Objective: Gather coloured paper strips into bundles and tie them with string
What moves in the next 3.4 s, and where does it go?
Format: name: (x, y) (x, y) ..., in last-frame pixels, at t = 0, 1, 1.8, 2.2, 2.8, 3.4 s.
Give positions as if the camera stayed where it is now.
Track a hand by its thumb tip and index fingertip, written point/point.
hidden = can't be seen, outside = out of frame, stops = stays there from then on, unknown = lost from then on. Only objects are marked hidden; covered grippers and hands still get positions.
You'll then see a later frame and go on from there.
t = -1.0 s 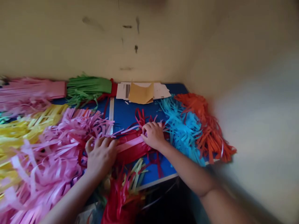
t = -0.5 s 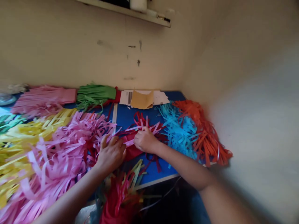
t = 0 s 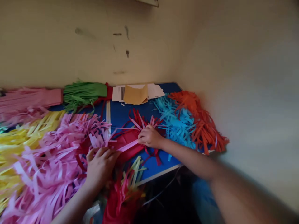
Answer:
pink paper strip bundle: (128, 146) (129, 143) (126, 148) (128, 146) (124, 142) (110, 161)
left hand: (116, 157)/(121, 153) (123, 147)/(124, 149) (118, 149)/(116, 151) (122, 152)/(126, 151) (122, 147)/(123, 150) (90, 181)/(105, 170)
right hand: (137, 143)/(138, 143) (133, 140)/(136, 141) (135, 140)/(136, 141) (132, 144)/(134, 143) (129, 142)/(129, 143) (127, 163)/(124, 162)

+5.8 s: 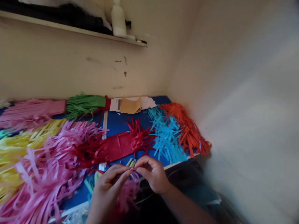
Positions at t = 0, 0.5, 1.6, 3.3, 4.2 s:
pink paper strip bundle: (129, 189) (130, 186) (129, 190) (149, 192) (126, 203)
long white string: (147, 198) (147, 198) (147, 198) (164, 173) (131, 175)
left hand: (131, 172)/(132, 172) (129, 175)/(131, 175) (131, 179)/(132, 179) (163, 179)/(161, 184) (127, 177)/(125, 175)
right hand: (135, 170)/(135, 169) (133, 174)/(134, 170) (136, 179)/(136, 173) (174, 167)/(170, 169) (136, 177)/(133, 182)

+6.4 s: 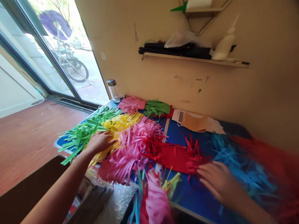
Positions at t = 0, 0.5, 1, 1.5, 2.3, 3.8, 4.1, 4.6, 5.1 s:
yellow paper strip bundle: hidden (121, 123) (121, 123) (119, 120) (113, 115) (171, 145) (186, 154) (183, 155) (182, 158)
left hand: (115, 139)/(112, 136) (121, 131)/(121, 127) (115, 127)/(115, 125) unknown
right hand: (203, 176)/(197, 172) (181, 180)/(175, 178) (186, 187)/(181, 185) (188, 191)/(183, 190) (188, 193)/(183, 193) (180, 151)/(176, 143) (258, 153)/(247, 147) (195, 163)/(188, 158) (186, 171)/(182, 168)

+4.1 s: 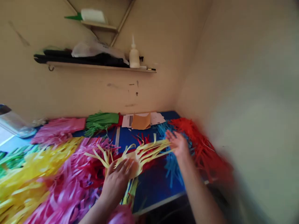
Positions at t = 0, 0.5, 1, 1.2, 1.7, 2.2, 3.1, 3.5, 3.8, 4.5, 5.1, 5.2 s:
yellow paper strip bundle: (133, 162) (133, 163) (132, 168) (136, 166) (136, 168) (136, 167) (136, 164) stops
left hand: (124, 174)/(135, 165) (122, 170)/(128, 162) (120, 190)/(126, 175) (135, 178)/(136, 173) (128, 163)/(127, 169) (129, 163)/(127, 166) (128, 168)/(129, 170) (126, 169)/(128, 172) (126, 170)/(127, 171) (127, 162)/(124, 167) (131, 163)/(131, 166) (129, 164)/(130, 167)
right hand: (175, 133)/(170, 131) (143, 165)/(137, 164) (140, 177)/(137, 177) (142, 172)/(140, 173) (141, 162)/(143, 163) (142, 161)/(143, 160) (145, 164)/(142, 163) (141, 164)/(141, 165) (142, 161)/(144, 163) (144, 156)/(146, 157) (139, 161)/(141, 162) (139, 161)/(140, 161)

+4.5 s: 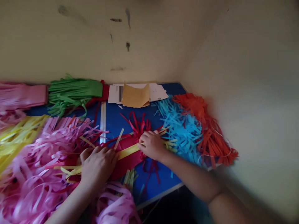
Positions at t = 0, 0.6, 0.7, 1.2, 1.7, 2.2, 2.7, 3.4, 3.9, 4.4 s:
yellow paper strip bundle: (128, 151) (129, 151) (127, 153) (129, 154) (129, 153) (130, 152) (129, 152) (129, 156) (130, 154) (132, 172)
left hand: (117, 152)/(114, 157) (123, 156)/(124, 157) (120, 157)/(122, 159) (118, 160)/(119, 159) (118, 156)/(118, 158) (125, 154)/(125, 156) (122, 153)/(126, 153) (120, 159)/(119, 161) (123, 159)/(127, 161) (113, 183)/(125, 172)
right hand: (140, 142)/(142, 143) (134, 149)/(136, 149) (133, 151)/(135, 150) (139, 150)/(142, 149) (139, 146)/(141, 145) (135, 146)/(137, 148) (132, 152)/(135, 149) (138, 150)/(140, 150) (135, 152)/(137, 152) (134, 166)/(133, 159)

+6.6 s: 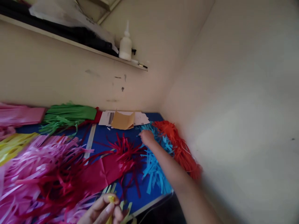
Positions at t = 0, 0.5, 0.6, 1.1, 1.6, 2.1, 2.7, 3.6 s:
right hand: (140, 135)/(138, 136) (133, 147)/(132, 147) (125, 176)/(125, 176) (126, 211)/(130, 199) (131, 216)/(127, 216) (135, 212)/(133, 213) (130, 221)/(132, 216) (135, 217)/(134, 217)

